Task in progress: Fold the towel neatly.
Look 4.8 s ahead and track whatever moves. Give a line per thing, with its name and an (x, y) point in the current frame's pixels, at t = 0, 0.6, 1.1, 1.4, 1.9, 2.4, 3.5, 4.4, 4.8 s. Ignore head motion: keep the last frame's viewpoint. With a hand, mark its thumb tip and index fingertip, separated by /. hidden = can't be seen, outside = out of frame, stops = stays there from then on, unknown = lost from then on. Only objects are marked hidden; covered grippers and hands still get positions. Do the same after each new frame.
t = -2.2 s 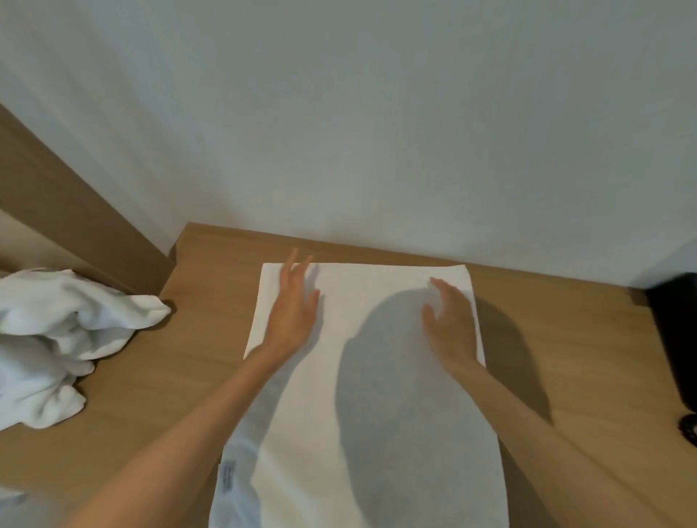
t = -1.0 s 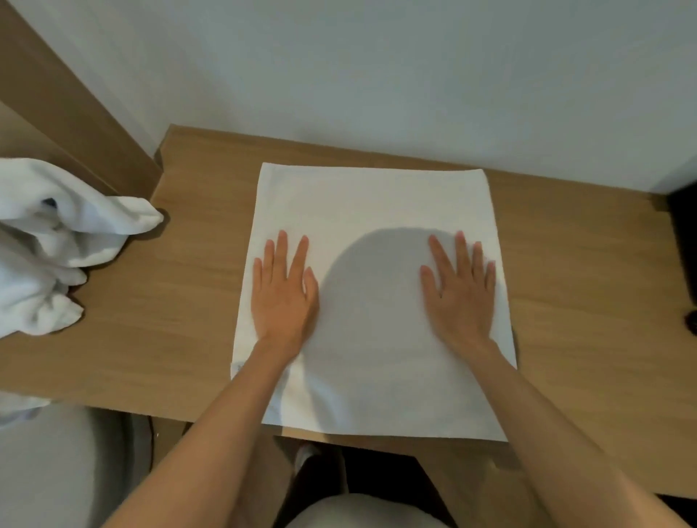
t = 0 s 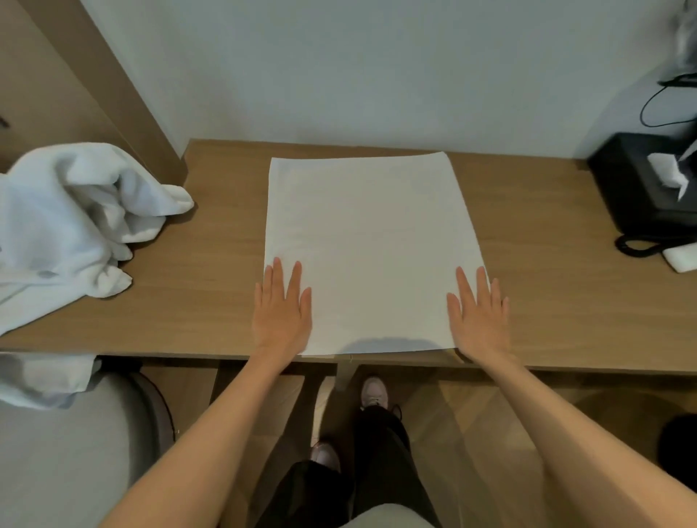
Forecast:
white towel: (372, 250) (373, 254) (369, 244) (361, 215) (364, 258) (367, 278) stops
left hand: (308, 289)/(294, 259) (279, 252)/(265, 246) (267, 229)/(265, 244) (212, 176)/(206, 160) (219, 191)/(222, 181) (266, 239)/(265, 222) (272, 268)/(257, 287) (342, 259)/(340, 229) (296, 248)/(270, 221)
right hand: (450, 294)/(462, 268) (459, 248)/(475, 234) (471, 227)/(465, 239) (504, 177)/(496, 169) (494, 223)/(509, 196) (467, 244)/(471, 238) (470, 286)/(468, 300) (392, 266)/(397, 237) (446, 272)/(447, 246)

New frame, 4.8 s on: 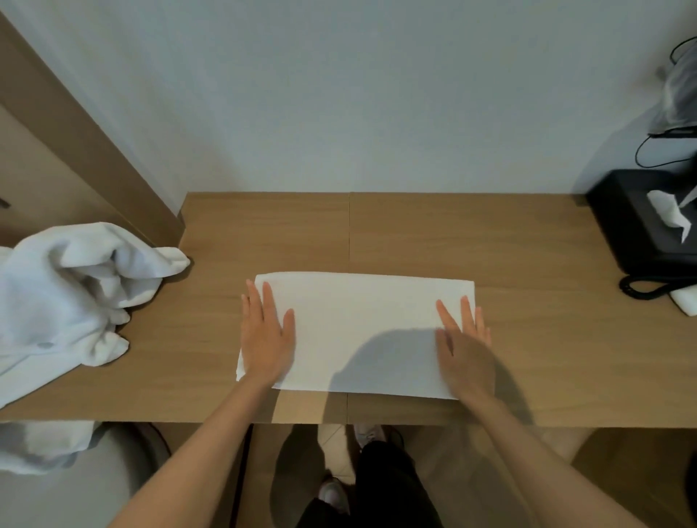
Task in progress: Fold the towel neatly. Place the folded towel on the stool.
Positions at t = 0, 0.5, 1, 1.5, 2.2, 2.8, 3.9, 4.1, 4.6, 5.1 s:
white towel: (365, 334) (363, 334) (335, 368) (234, 486) outside hidden outside outside outside outside
left hand: (289, 308)/(262, 281) (280, 318)/(252, 295) (234, 351)/(203, 315) outside outside unknown
right hand: (441, 327)/(442, 299) (453, 330)/(468, 306) (433, 342)/(444, 314) (343, 390)/(342, 348) outside outside outside outside outside outside

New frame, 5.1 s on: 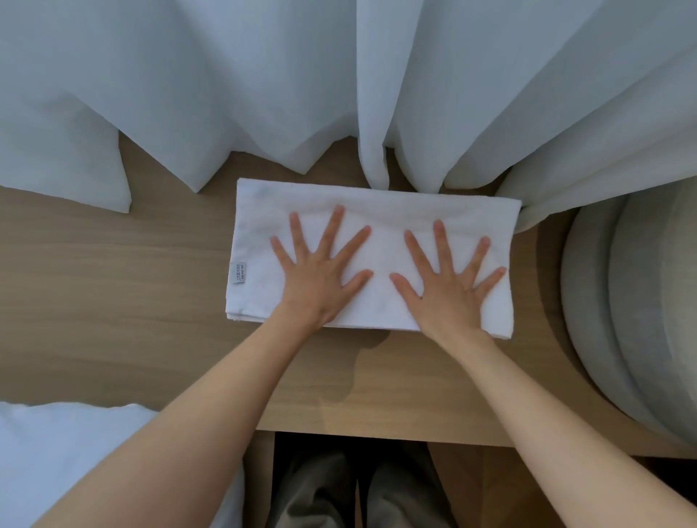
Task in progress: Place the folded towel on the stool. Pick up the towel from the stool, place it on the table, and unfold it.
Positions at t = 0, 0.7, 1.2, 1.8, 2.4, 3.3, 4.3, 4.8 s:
left hand: (368, 270)/(362, 224) (461, 311)/(470, 263) outside unknown
right hand: (397, 272)/(417, 228) (610, 354)/(594, 308) outside unknown

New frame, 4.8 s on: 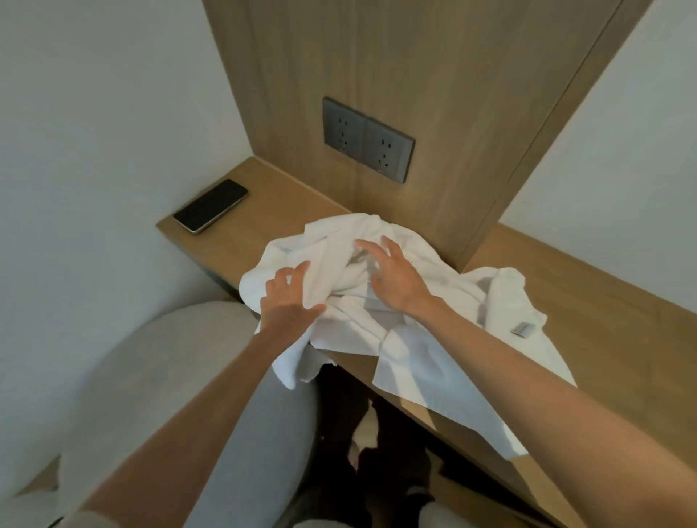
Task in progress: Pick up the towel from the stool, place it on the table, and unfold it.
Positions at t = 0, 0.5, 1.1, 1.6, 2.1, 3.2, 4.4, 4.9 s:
white towel: (321, 267) (309, 250) (346, 120) outside outside (558, 335) (659, 357) (607, 342)
crumpled white towel: (468, 348) (468, 348) (468, 348) (468, 348) (468, 348) (412, 313) (428, 325) (428, 325)
left hand: (323, 303)/(304, 261) (283, 250)/(291, 231) (309, 105)/(309, 27) unknown
right hand: (382, 275)/(359, 239) (343, 236)/(337, 222) (427, 108)/(430, 67) outside outside (553, 350)/(550, 316) outside outside

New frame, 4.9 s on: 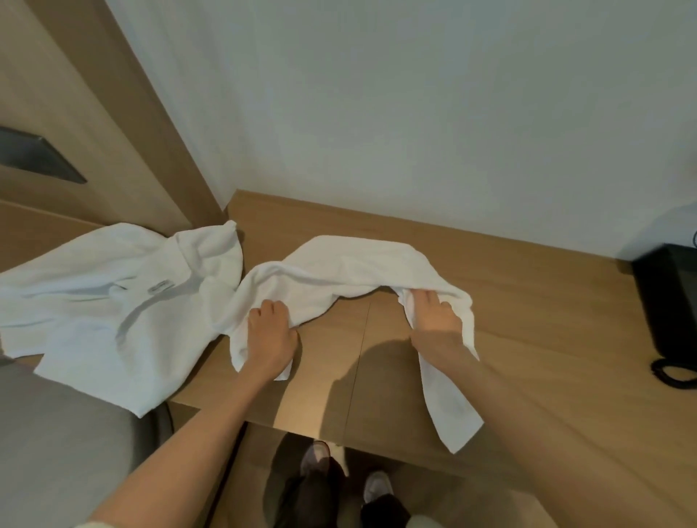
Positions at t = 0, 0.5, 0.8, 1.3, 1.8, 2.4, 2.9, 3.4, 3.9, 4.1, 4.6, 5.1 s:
white towel: (354, 267) (372, 278) (396, 297) (394, 265) (384, 299) (371, 297) (355, 288) (352, 284) (345, 295) (354, 290) (357, 294) (374, 272)
left hand: (290, 321)/(283, 310) (280, 269)/(284, 279) (292, 243)/(275, 239) (274, 156)/(273, 175) (308, 277)/(316, 242) (294, 326)/(285, 314) (285, 228)/(290, 233) (329, 194)/(343, 195) (335, 200)/(349, 204) (334, 204)/(353, 205) (358, 196)/(362, 199) (366, 197)/(357, 186)
right hand: (422, 324)/(423, 284) (410, 332)/(429, 305) (453, 330)/(448, 304) (514, 194)/(490, 193) (436, 263)/(447, 249) (368, 329)/(390, 317) (396, 270)/(398, 241) (377, 269)/(388, 262) (347, 221)/(350, 223) (355, 200)/(353, 202) (352, 202)/(368, 194) (396, 150)/(394, 136)

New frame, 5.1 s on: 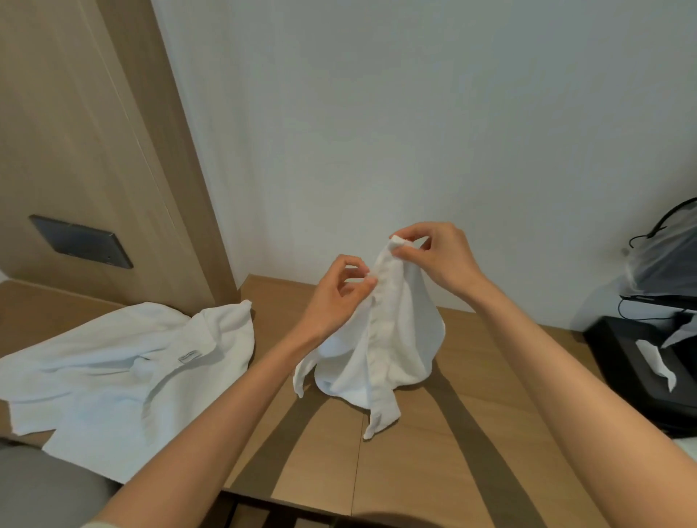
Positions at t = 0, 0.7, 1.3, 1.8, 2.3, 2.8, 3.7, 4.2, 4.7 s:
white towel: (381, 332) (432, 274) (454, 311) (457, 318) (416, 314) (395, 300) (414, 471) outside (409, 521)
left hand: (374, 277)/(367, 269) (393, 283)/(379, 277) (370, 316)/(345, 305) (350, 328)/(327, 325) (309, 255)/(309, 260) (271, 213)/(264, 210) (233, 319)/(237, 319) (151, 493)/(171, 494) (290, 381)/(285, 380)
right hand: (393, 246)/(391, 237) (468, 173)/(466, 169) (545, 222)/(547, 215) (560, 238)/(565, 233) (542, 245)/(544, 241) (540, 248)/(537, 248) (587, 348)/(581, 348) outside (566, 436)/(555, 422)

